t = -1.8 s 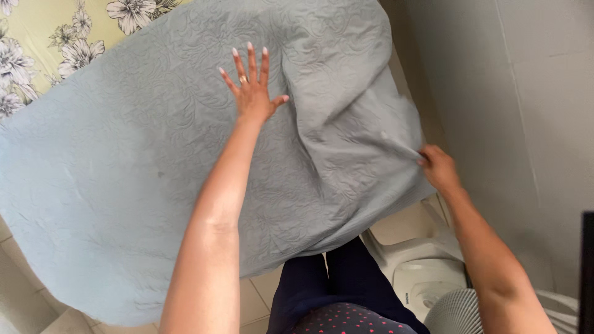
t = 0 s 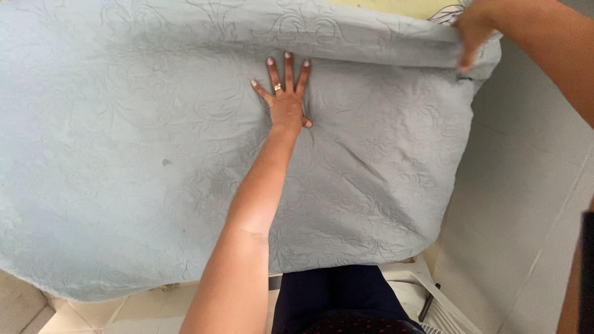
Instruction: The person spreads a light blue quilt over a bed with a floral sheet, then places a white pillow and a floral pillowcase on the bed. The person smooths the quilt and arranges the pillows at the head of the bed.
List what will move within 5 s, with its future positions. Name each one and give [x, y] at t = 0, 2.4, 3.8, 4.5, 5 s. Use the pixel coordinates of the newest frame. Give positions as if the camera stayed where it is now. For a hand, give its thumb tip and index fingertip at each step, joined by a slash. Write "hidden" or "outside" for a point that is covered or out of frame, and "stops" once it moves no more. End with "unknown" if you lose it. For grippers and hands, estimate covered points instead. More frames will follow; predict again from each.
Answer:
light blue quilt: [223, 148] [257, 156] [264, 156] [262, 167] [259, 150]
left hand: [312, 128]/[307, 62] [339, 102]/[314, 40] [328, 256]/[348, 255] [296, 195]/[285, 173] [211, 225]/[190, 217]

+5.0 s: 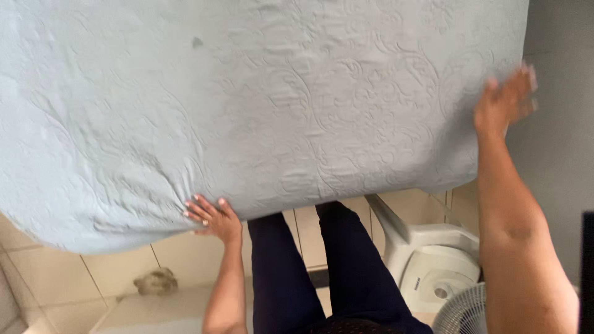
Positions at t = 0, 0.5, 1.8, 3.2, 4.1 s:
light blue quilt: [251, 97] [271, 105] [275, 117] [206, 178] [210, 159]
left hand: [217, 200]/[192, 197] [222, 138]/[195, 127] [148, 181]/[109, 176] [124, 185]/[136, 170] [115, 156]/[135, 150]
right hand: [483, 80]/[514, 66] [238, 115]/[231, 82] [307, 171]/[323, 153] [192, 186]/[195, 176] [152, 193]/[160, 186]

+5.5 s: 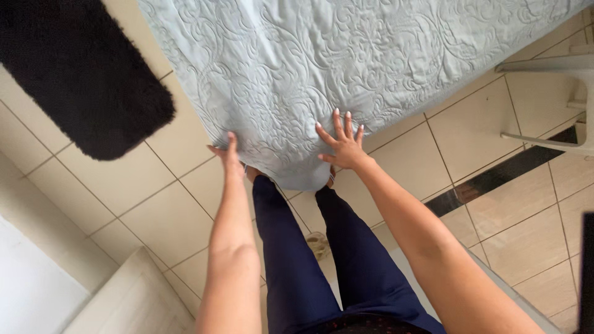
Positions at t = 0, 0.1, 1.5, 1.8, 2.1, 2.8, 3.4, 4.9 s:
light blue quilt: [334, 56] [331, 53] [323, 52] [305, 31] [321, 41] [308, 52] [314, 44] [318, 35]
left hand: [237, 134]/[210, 144] [221, 129]/[199, 140] [133, 54]/[141, 45] [26, 52]/[19, 44] [16, 3]/outside outside [113, 35]/outside outside
right hand: [320, 159]/[317, 127] [319, 159]/[316, 127] [202, 217]/[202, 204] [203, 202]/[204, 185] [184, 143]/[183, 126] [167, 118]/[167, 74] [225, 153]/[273, 146] outside

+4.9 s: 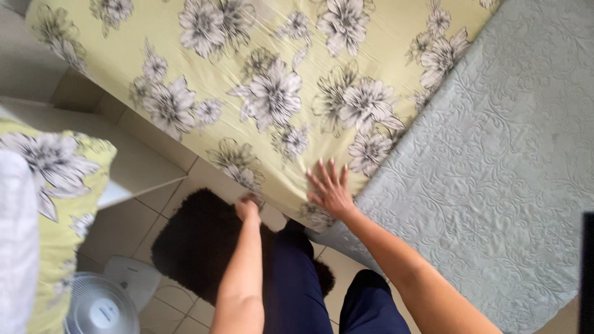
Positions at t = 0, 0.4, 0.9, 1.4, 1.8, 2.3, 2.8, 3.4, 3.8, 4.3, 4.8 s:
left hand: [247, 190]/[244, 189] [260, 140]/[231, 121] [246, 193]/[229, 183] [293, 222]/[274, 205] [398, 266]/[377, 243] [454, 310]/[435, 291] [524, 294]/[480, 270] [571, 324]/[515, 303] outside/[497, 319] [542, 298]/[503, 287] outside
right hand: [308, 196]/[310, 170] [324, 212]/[306, 195] [329, 227]/[315, 214] [358, 249]/[347, 222] [455, 296]/[462, 265] outside/[523, 321] outside outside outside outside outside

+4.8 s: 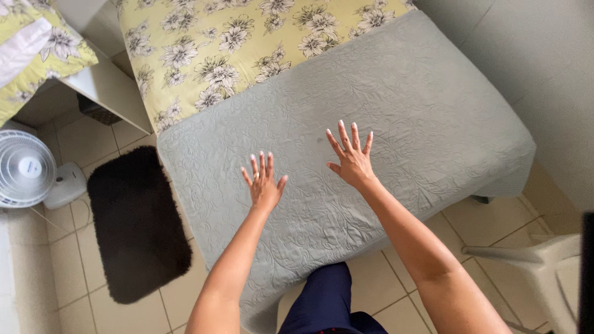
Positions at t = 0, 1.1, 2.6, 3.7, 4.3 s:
left hand: [285, 177]/[268, 155] [227, 164]/[199, 137] outside outside outside
right hand: [327, 168]/[328, 133] [243, 158]/[241, 119] [56, 9]/outside outside outside

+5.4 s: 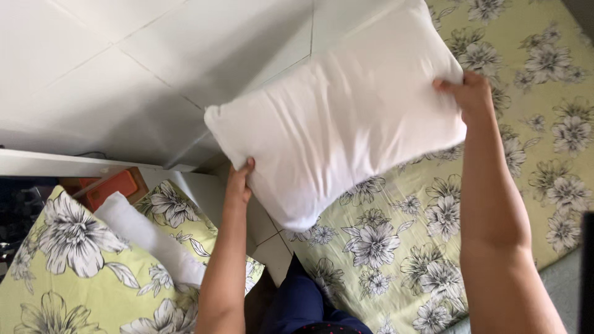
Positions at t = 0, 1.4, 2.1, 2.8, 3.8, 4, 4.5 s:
white pillow: [339, 116] [339, 93] [417, 51] stops
green floral pillow: [84, 278] [84, 278] [84, 278] [146, 184] [195, 188] [292, 177] [419, 150]
left hand: [253, 159]/[246, 150] [298, 161]/[284, 150] [216, 170]/[189, 149] [93, 216]/[70, 219] unknown
right hand: [435, 89]/[448, 75] [339, 155]/[349, 120] [269, 148]/[277, 110] [223, 136]/[261, 99] [366, 156]/[363, 148] [454, 174]/[447, 166] [500, 134]/[496, 130]

